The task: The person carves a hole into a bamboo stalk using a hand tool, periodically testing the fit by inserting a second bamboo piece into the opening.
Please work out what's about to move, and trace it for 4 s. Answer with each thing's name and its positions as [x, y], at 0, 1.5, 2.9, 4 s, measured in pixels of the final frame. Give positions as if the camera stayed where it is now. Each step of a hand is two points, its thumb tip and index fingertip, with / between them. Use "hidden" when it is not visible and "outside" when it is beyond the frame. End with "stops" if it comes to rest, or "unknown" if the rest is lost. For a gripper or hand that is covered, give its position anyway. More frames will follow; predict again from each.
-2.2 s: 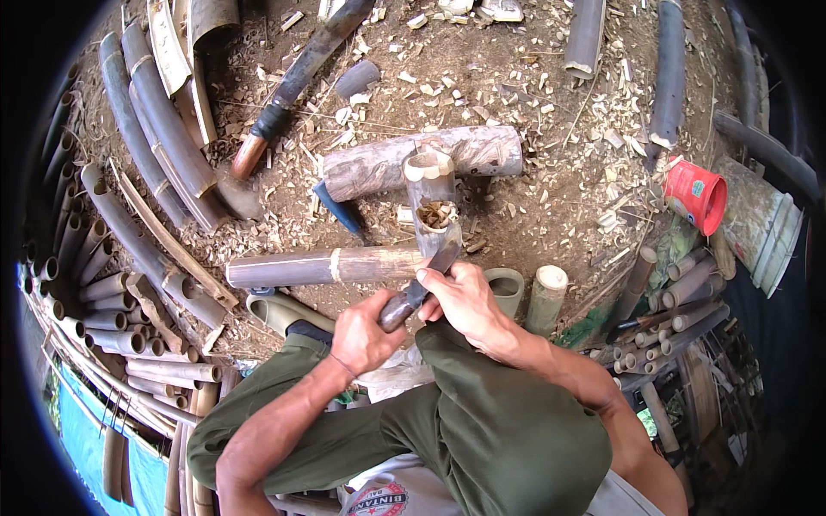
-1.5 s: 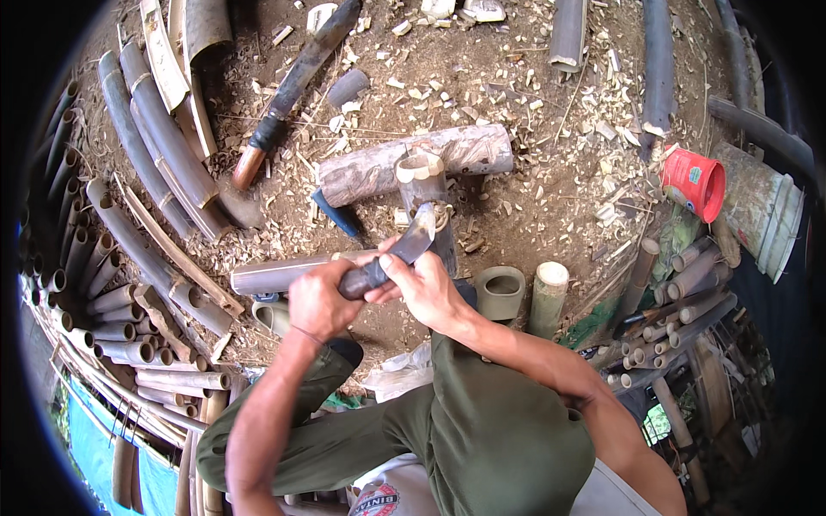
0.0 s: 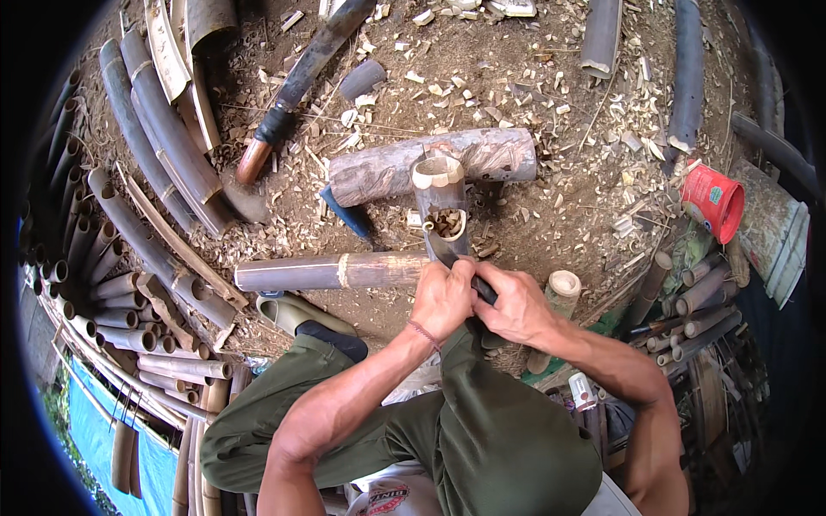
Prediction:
curved carving knife with dark handle: [475, 281] [573, 272] [562, 405] [562, 405]
brown bamboo piece with tapered end: [170, 123] [152, 142] [585, 481] [615, 449]
green wooden mallet club: [558, 303] [558, 303] [558, 303] outside
left hand: [464, 263]/[475, 274] [216, 172]/[180, 191] outside/[661, 505] [542, 459]/[595, 446]
right hand: [473, 297]/[465, 261] [567, 226]/[567, 188] [548, 316]/[579, 304] unknown

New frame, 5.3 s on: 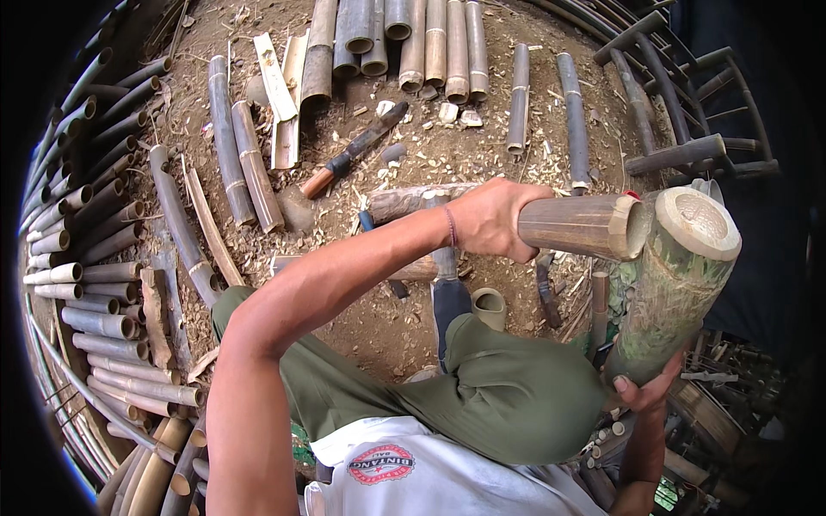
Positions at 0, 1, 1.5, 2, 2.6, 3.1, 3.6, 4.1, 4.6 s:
curved carving knife with dark handle: [547, 292] [477, 288] [458, 264] hidden hidden hidden [552, 271] stops
long gray bamboo stalk with carved holes: [444, 258] [444, 258] [444, 258] [444, 258] [444, 258] [444, 258] [444, 258] [449, 287] [439, 278]
short brown bamboo piece: [410, 268] [366, 267] [363, 270] [346, 266] [346, 266] [346, 266] [346, 266] [346, 266] [345, 257]
brown bamboo piece with tapered end: [561, 224] [546, 229] [546, 229] [546, 229] [536, 252] [540, 251] [560, 197] [194, 220] [220, 200]
green wooden mallet club: [665, 297] [514, 294] stops
left hand: [529, 253]/[545, 220] [297, 285]/[295, 256] [296, 283]/[291, 256] [439, 261]/[437, 195] [514, 252]/[507, 218] [513, 260]/[514, 226] [499, 250]/[482, 203] [216, 235]/[184, 241] [293, 227]/[299, 225]
right hand: [621, 376]/[664, 315] [487, 311]/[486, 284] [469, 283]/[466, 260] [552, 260]/[568, 250] [547, 295]/[550, 229] [557, 281]/[566, 222] [696, 149]/[666, 122] [469, 335]/[478, 318] [474, 350]/[483, 332]

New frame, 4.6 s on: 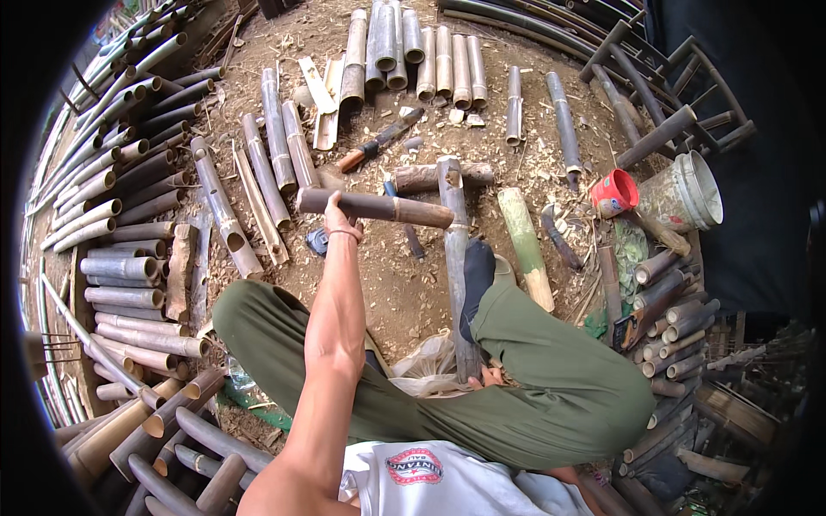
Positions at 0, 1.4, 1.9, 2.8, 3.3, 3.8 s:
curved carving knife with dark handle: [560, 239] [560, 239] [560, 239] [597, 237] [518, 199] [520, 198]
long gray bamboo stalk with carved holes: [458, 258] [459, 224] [459, 224] [459, 224] [458, 218] [459, 216]
short brown bamboo piece: [377, 208] [504, 183] [468, 112] [341, 139] stops
left hand: [335, 184]/[339, 193] [514, 208]/[503, 178] [450, 173]/[437, 165] [400, 199]/[388, 191] [475, 241]/[457, 240] [476, 239]/[458, 237]
right hand: [494, 328]/[502, 314] [520, 172]/[522, 140] [550, 161]/[559, 128] [594, 219]/[603, 213] [503, 182]/[506, 178] [504, 180]/[508, 178]

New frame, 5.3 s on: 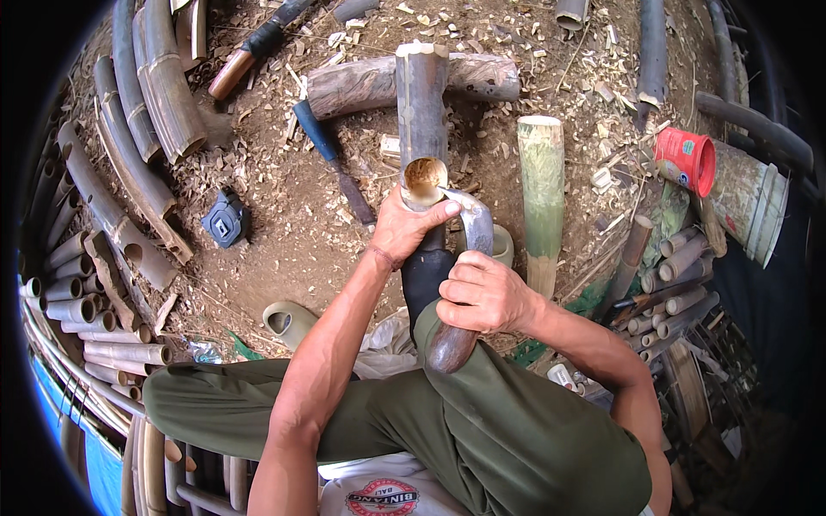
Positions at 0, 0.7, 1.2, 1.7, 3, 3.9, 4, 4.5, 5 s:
curved carving knife with dark handle: [474, 264] [471, 269] [465, 263] [459, 257] [491, 128] [601, 202] stops
long gray bamboo stalk with carved holes: [423, 174] [421, 176] [420, 172] [419, 171] [419, 165] [436, 195] [436, 200] [427, 306] [441, 315]
left hand: [457, 206]/[442, 190] [433, 221]/[429, 188] [437, 208]/[430, 187] [433, 202]/[431, 190] [443, 178]/[427, 197] [448, 222]/[411, 204] [449, 221]/[414, 202] [421, 223]/[409, 220] [431, 259]/[405, 226]
right hand: [453, 317]/[449, 304] [461, 326]/[453, 314] [455, 319]/[451, 313] [447, 312]/[442, 303] [456, 99]/[469, 98] [599, 214]/[602, 182] [597, 217]/[604, 186] [444, 351]/[455, 331] [450, 345]/[461, 325]

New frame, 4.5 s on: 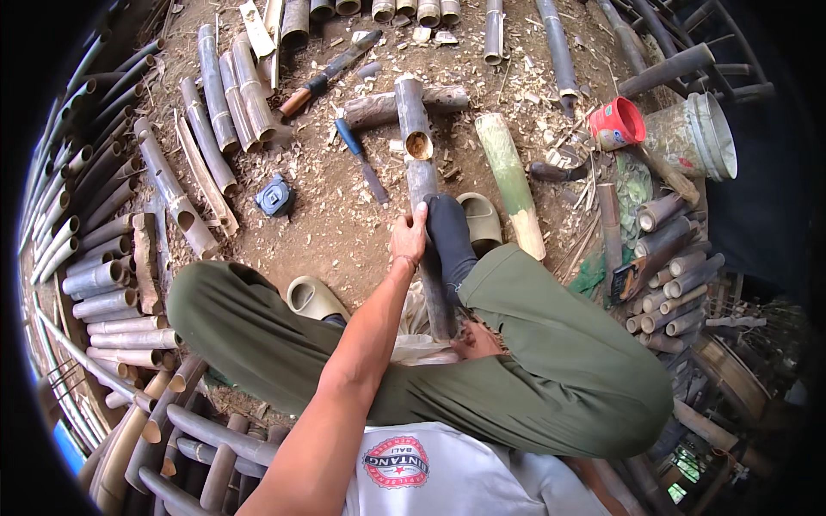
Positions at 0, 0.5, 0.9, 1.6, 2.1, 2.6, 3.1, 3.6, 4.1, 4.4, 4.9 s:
long gray bamboo stalk with carved holes: [425, 206] [449, 221] [453, 179] [430, 108] stops
green wooden mallet club: [511, 183] [511, 183] [511, 183] [513, 176] [485, 224] [491, 233] [493, 231] [556, 104] [578, 29] [559, 16] [522, 152]
blue-handled chisel: [361, 159] [361, 159] [361, 159] [362, 155] [326, 143] [404, 89] [411, 94] [417, 107] [425, 99] [421, 94] [341, 107]
left hand: [421, 202]/[413, 217] [434, 242]/[411, 224] [439, 202]/[411, 193] [369, 158]/[351, 170] [326, 131]/[325, 130] [429, 81]/[418, 101] [438, 88]/[426, 111] [440, 101]/[434, 122] [446, 96]/[440, 110] [441, 92]/[433, 113] [346, 97]/[336, 94]
right hand: [460, 334]/[468, 318] [465, 329]/[473, 313] [498, 296]/[511, 281] [507, 203]/[535, 175] [482, 252]/[497, 215] [499, 264]/[490, 248] [504, 263]/[494, 249] [550, 179]/[561, 121] [553, 6]/outside [524, 16]/outside [510, 191]/[539, 141]

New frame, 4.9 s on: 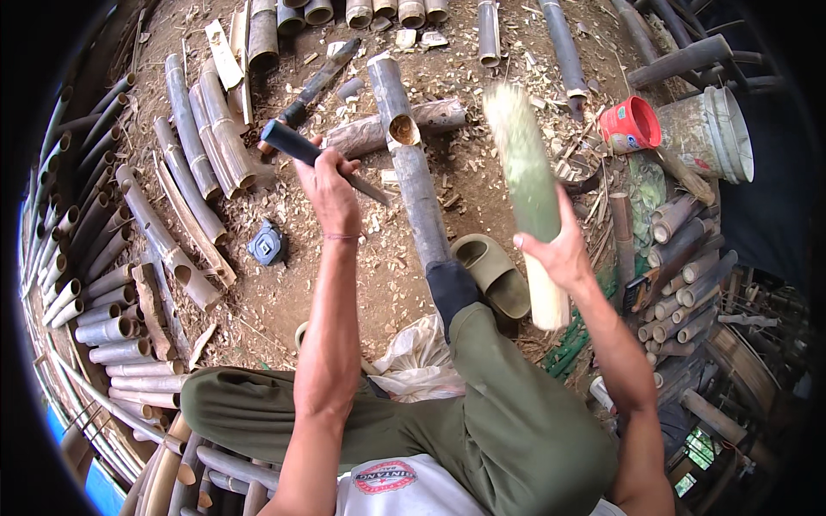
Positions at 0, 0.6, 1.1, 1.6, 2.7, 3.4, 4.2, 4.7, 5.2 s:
green wooden mallet club: [532, 200] [510, 275] [512, 272] [663, 313] [578, 276] [643, 194] [432, 77] [441, 104] [598, 156]
blue-handled chisel: [323, 160] [476, 286] [475, 281] [490, 256] [466, 225] [392, 152] [377, 152] [395, 149] [356, 160]
left hand: [327, 144]/[317, 137] [496, 285]/[477, 277] [489, 271]/[474, 273] [502, 253]/[491, 249] [485, 216]/[470, 221] [425, 140]/[416, 165] [408, 140]/[401, 164] [428, 145]/[415, 164] [398, 145]/[382, 184]
right hand: [519, 239]/[551, 175] [502, 317]/[529, 273] [502, 317]/[527, 274] [569, 381]/[598, 312] [529, 359]/[555, 305] [602, 309]/[592, 238] [528, 99]/[484, 0] [509, 155]/[470, 57] [597, 217]/[618, 144]

